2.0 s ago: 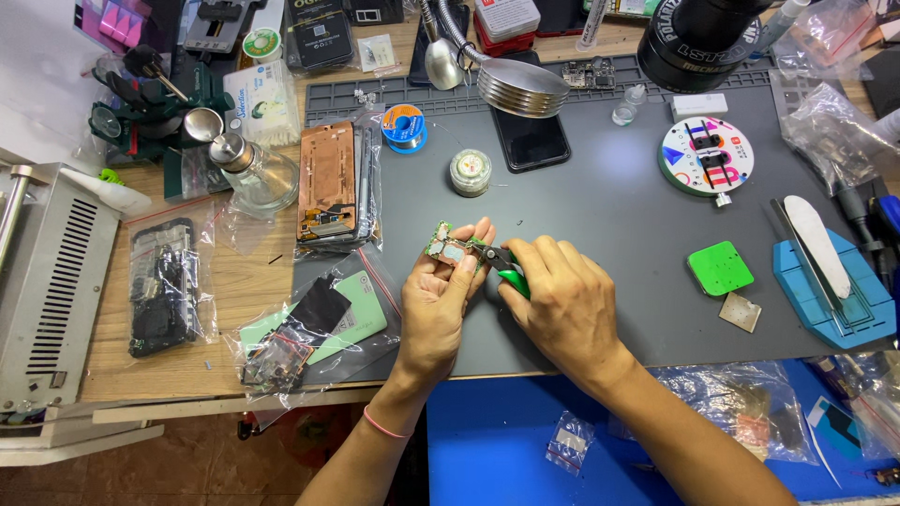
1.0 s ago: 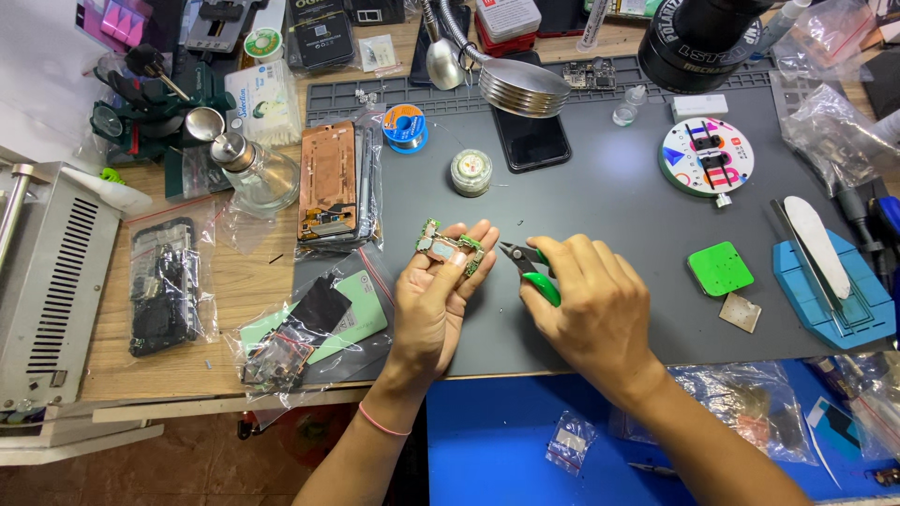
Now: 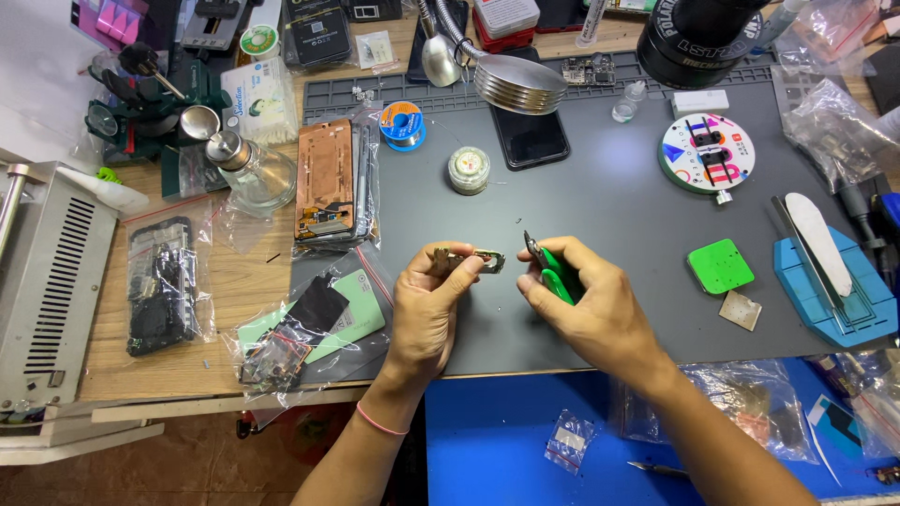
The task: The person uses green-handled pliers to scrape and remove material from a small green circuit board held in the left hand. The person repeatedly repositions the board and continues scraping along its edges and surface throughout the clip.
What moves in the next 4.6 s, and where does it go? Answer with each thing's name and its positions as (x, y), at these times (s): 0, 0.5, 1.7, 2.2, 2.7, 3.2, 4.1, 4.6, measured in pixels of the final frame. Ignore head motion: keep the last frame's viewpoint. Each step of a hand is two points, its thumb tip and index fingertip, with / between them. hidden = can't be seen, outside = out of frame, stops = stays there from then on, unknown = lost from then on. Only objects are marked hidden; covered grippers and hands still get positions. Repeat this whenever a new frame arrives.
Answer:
small green circuit board: (468, 260) (496, 260) (487, 256) (483, 248) stops
green-handled pliers: (553, 273) (552, 232) (526, 275) (515, 273) (508, 272) stops
left hand: (477, 261)/(470, 248) (477, 251)/(490, 242) (468, 253)/(483, 236) (468, 251)/(479, 237) (464, 250)/(466, 238) (467, 254)/(469, 243) stops
right hand: (527, 286)/(522, 258) (524, 243)/(522, 219) (522, 278)/(529, 251) (511, 280)/(522, 256) (506, 282)/(516, 255) (502, 279)/(523, 264) (500, 278)/(523, 265) (503, 282)/(522, 272)

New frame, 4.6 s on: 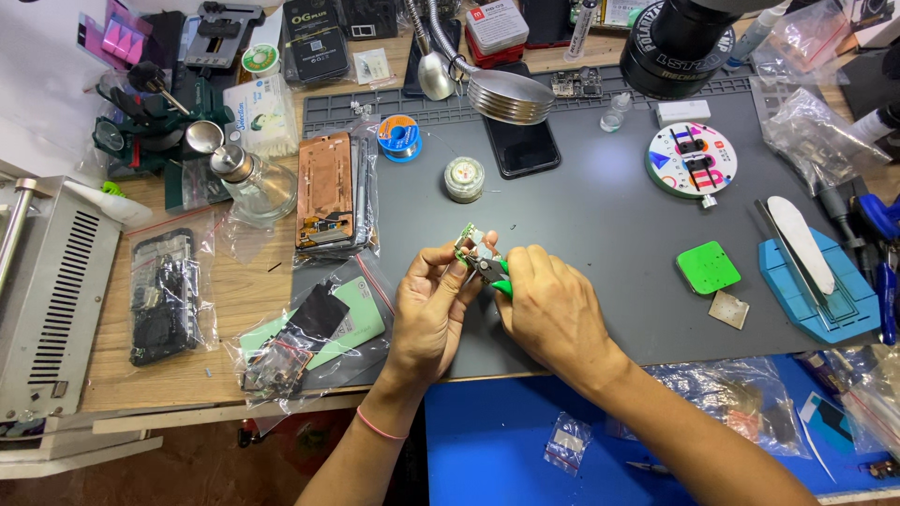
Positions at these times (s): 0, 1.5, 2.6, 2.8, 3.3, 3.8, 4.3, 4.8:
small green circuit board: (477, 249) (483, 256) (494, 268) (497, 267) (496, 272) (486, 256) stops
green-handled pliers: (498, 277) (547, 256) (574, 261) (569, 266) (577, 274) (582, 275) (540, 286) (519, 288)
left hand: (464, 260)/(463, 252) (450, 251)/(476, 230) (478, 264)/(488, 240) (482, 262)/(492, 237) (481, 266)/(491, 244) (470, 268)/(474, 240) (467, 265)/(470, 256) (474, 273)/(477, 263)
right hand: (498, 287)/(517, 276) (524, 268)/(525, 257) (553, 275)/(563, 237) (577, 288)/(584, 230) (578, 291)/(583, 236) (574, 287)/(577, 249) (534, 297)/(543, 268) (520, 296)/(528, 272)

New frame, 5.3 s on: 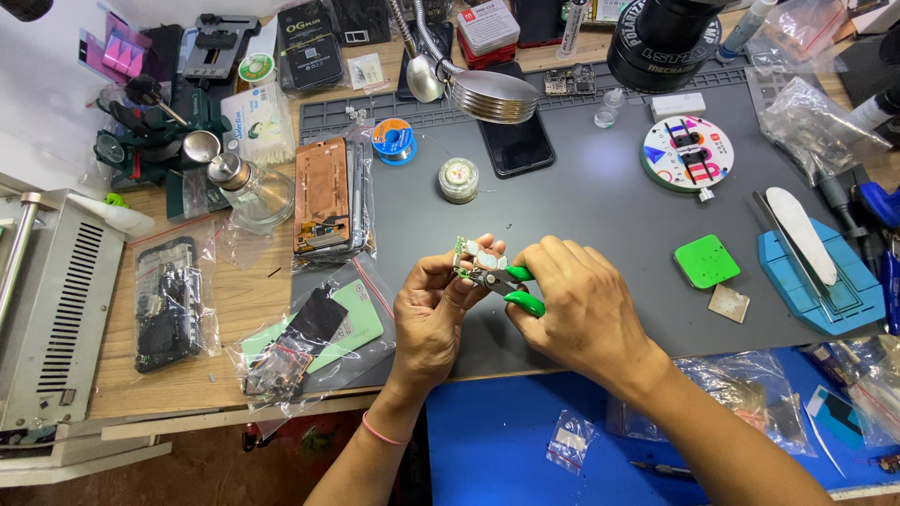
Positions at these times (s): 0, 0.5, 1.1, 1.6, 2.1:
small green circuit board: (480, 260) (477, 260) (478, 262) (482, 250) (463, 253)
green-handled pliers: (515, 288) (511, 288) (509, 291) (507, 277) (485, 278)
left hand: (469, 275)/(471, 267) (468, 276)/(467, 268) (470, 276)/(469, 269) (468, 270)/(459, 244) (456, 256)/(464, 238)
right hand: (509, 294)/(525, 279) (518, 287)/(526, 285) (507, 295)/(522, 287) (511, 279)/(526, 277) (506, 270)/(509, 283)

